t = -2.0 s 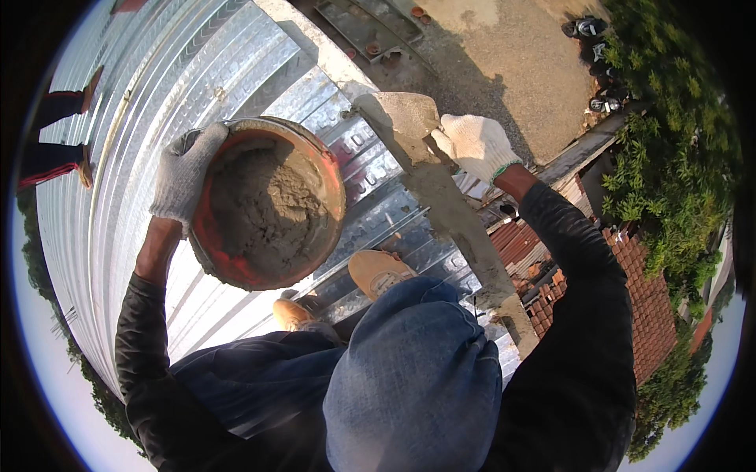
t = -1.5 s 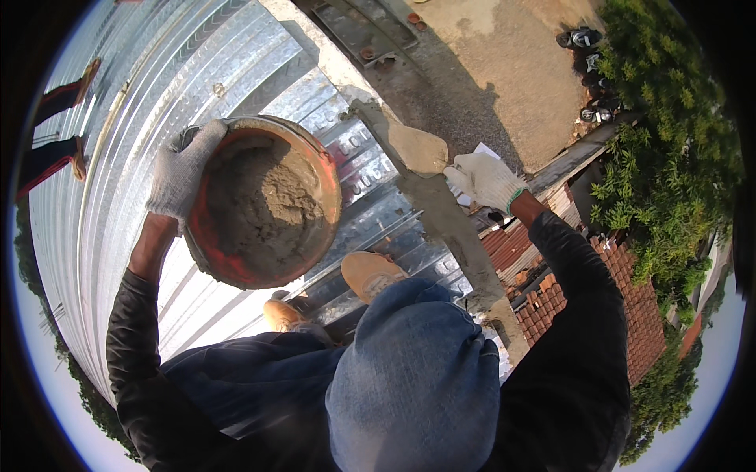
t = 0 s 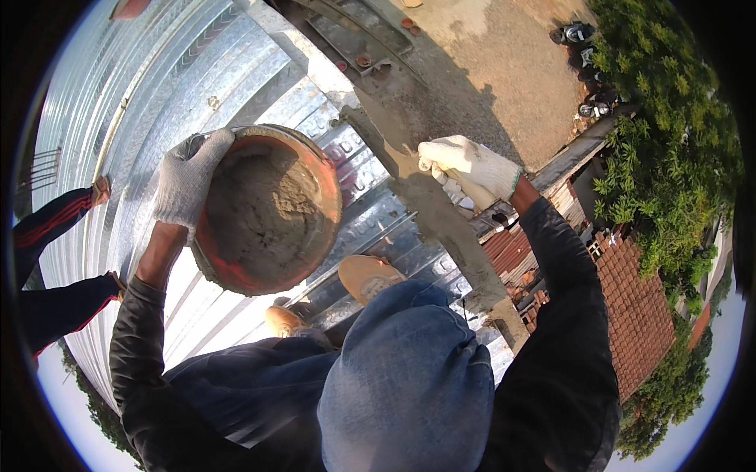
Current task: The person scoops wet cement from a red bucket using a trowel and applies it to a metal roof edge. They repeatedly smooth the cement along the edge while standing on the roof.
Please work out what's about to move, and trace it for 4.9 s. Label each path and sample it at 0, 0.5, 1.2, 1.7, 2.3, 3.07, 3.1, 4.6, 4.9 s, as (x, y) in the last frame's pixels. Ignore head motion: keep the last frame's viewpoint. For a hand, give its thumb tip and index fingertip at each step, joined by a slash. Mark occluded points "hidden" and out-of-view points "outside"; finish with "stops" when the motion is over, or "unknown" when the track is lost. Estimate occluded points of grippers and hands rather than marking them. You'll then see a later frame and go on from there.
red bucket of wet cement: (267, 209) (265, 209) (264, 210) (263, 209) (262, 210) (267, 212) (267, 212) (202, 151) (224, 72)
wooden-handled trowel: (392, 132) (376, 142) (395, 153) (402, 135) (458, 230) (469, 229) (469, 227) hidden (124, 30)
left hand: (224, 135)/(227, 143) (222, 138)/(223, 147) (222, 136)/(225, 145) (222, 136)/(222, 143) (215, 139)/(220, 145) (227, 144)/(226, 155) (227, 145)/(225, 157) (158, 111)/(169, 93) (174, 74)/(186, 55)
right hand: (430, 148)/(431, 169) (404, 143)/(410, 164) (421, 172)/(432, 194) (432, 169)/(444, 184) (488, 253)/(498, 250) (495, 240)/(506, 256) (494, 236)/(503, 253) (192, 83)/(247, 70) (140, 289)/(156, 252)

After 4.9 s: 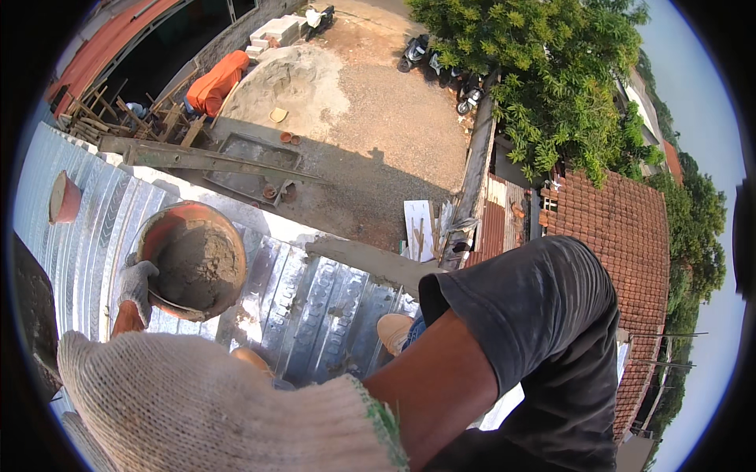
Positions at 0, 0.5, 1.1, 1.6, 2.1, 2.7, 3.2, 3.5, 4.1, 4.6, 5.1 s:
red bucket of wet cement: (191, 261) (181, 256) (181, 259) (193, 248) (164, 269) (164, 272) (169, 271) (165, 274) (165, 272) (177, 276) (181, 282)
wooden-handled trowel: (141, 248) (155, 318) (224, 233) (317, 152) (165, 174) (198, 282) (179, 268) (183, 245) (194, 298) (268, 215) (281, 202)
left hand: (152, 277)/(151, 256) (150, 238)/(153, 226) (143, 221)/(148, 217) (166, 191)/(173, 188) (135, 219)/(151, 213) (132, 226)/(154, 226) (132, 224)/(150, 225) (132, 230)/(143, 225) (132, 228)/(141, 220) (123, 245)/(130, 255) (122, 271)/(129, 268)
right hand: (255, 440)/(247, 411) (173, 434)/(172, 410) (280, 226)/(294, 228) (337, 193)/(334, 207) (201, 243)/(211, 223) (228, 305)/(231, 288) (216, 287)/(214, 266) (217, 268)/(226, 251) (245, 316)/(232, 291) (298, 262)/(306, 244) (315, 225)/(325, 218)

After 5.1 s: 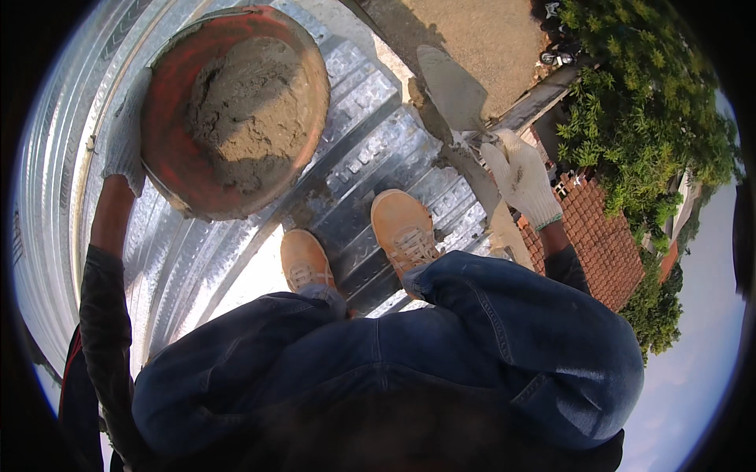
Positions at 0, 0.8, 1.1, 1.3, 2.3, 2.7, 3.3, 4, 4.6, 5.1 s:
red bucket of wet cement: (235, 112) (232, 120) (219, 120) (219, 121) (216, 133) (216, 129) (213, 128) (207, 129) hidden hidden
wooden-handled trowel: (454, 91) (462, 143) (451, 110) (446, 122) (485, 127) (481, 165) (451, 102) (469, 148) (494, 142) (489, 192)
left hand: (144, 83)/(153, 78) (141, 86)/(147, 85) (139, 80)/(144, 79) (141, 83)/(147, 81) (131, 112)/(134, 104) (129, 113)/(133, 103) (129, 108)/(133, 100) (122, 105)/(127, 102) unknown
right hand: (485, 150)/(493, 147) (499, 155)/(514, 156) (484, 124)/(498, 125) (487, 137)/(499, 134) (510, 157)/(510, 178) (501, 167)/(515, 186) (498, 126)/(501, 114) (523, 146)/(515, 135) (514, 185)/(516, 183) (518, 204)/(529, 203)

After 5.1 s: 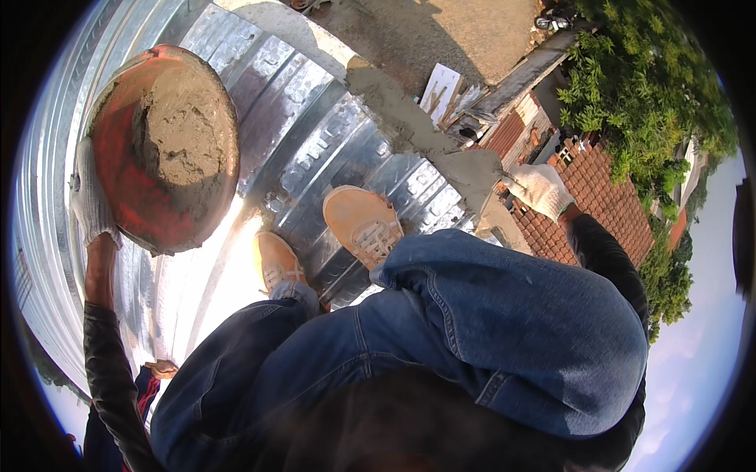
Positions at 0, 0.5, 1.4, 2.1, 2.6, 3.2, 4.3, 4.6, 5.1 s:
red bucket of wet cement: hidden hidden (167, 151) (210, 133) (205, 141) (209, 131) (180, 155) (208, 140) (212, 134)
wooden-handled trowel: (470, 169) (413, 73) (485, 125) (286, 125) (238, 137) (219, 187) (327, 73) (324, 61) (230, 166)
right hand: (503, 180)/(517, 178) (459, 109)/(470, 114) (496, 177)/(498, 186) (361, 192)/(361, 152) (313, 209)/(319, 180) (296, 244)/(304, 222) (345, 137)/(353, 124) (388, 175)/(393, 142) (278, 233)/(292, 208)

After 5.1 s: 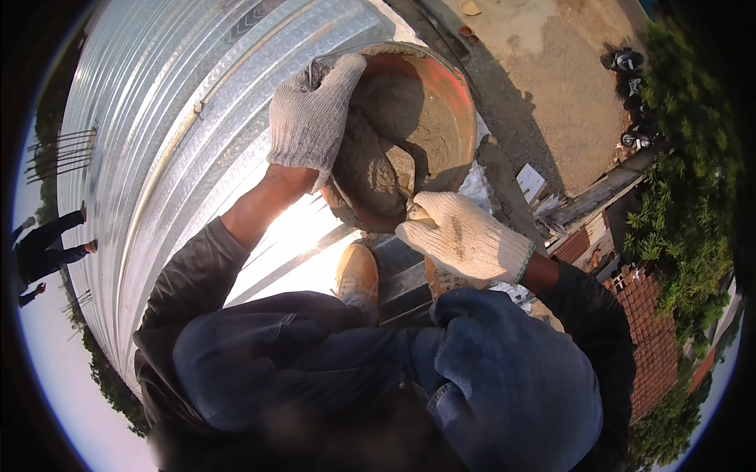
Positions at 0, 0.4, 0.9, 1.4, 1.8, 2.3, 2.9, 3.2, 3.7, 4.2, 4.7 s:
red bucket of wet cement: (397, 136) (392, 139) (407, 155) (392, 144) (340, 139) (333, 137) (362, 136) (364, 141) (380, 139) (401, 148) (338, 140)
wooden-handled trowel: (387, 168) (402, 162) (438, 172) (391, 196) (501, 125) (494, 122) (485, 105) (475, 130) (469, 150) (395, 193) (428, 161)
left hand: (358, 65)/(353, 80) (336, 70)/(334, 81) (387, 95)/(370, 117) (334, 75)/(335, 83) (265, 89)/(272, 91) (259, 89)/(272, 95) (285, 88)/(291, 101) (291, 89)/(300, 101) (330, 77)/(329, 93) (375, 83)/(363, 101) (261, 93)/(270, 95)
right hand: (404, 234)/(419, 223) (469, 239)/(462, 204) (480, 251)/(494, 234) (445, 275)/(439, 250) (511, 227)/(515, 206) (486, 181)/(495, 175) (493, 174)/(500, 161) (491, 178)/(497, 168) (499, 247)/(512, 226) (425, 268)/(445, 253) (468, 261)/(474, 226)

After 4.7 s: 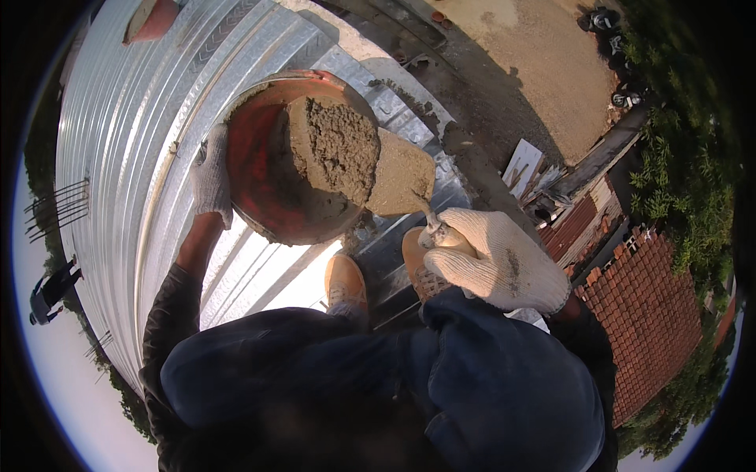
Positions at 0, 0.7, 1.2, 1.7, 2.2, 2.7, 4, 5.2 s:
red bucket of wet cement: (302, 157) (260, 171) (251, 177) (246, 181) (253, 180) (259, 177) (291, 159) (348, 160)
wooden-handled trowel: (380, 168) (446, 134) (418, 122) (430, 118) (421, 133) (458, 147) (443, 143) (349, 203)
left hand: (217, 128)/(230, 127) (201, 148)/(219, 142) (198, 145)/(221, 145) (193, 150)/(217, 148) (204, 140)/(230, 143) (204, 142)/(226, 141) (213, 140)/(225, 137) (301, 105)/(297, 137)
right hand: (437, 266)/(440, 227) (451, 198)/(462, 185) (431, 208)/(436, 188) (454, 200)/(462, 185) (435, 210)/(439, 196) (491, 210)/(497, 196) (460, 206)/(464, 191) (396, 271)/(412, 254)

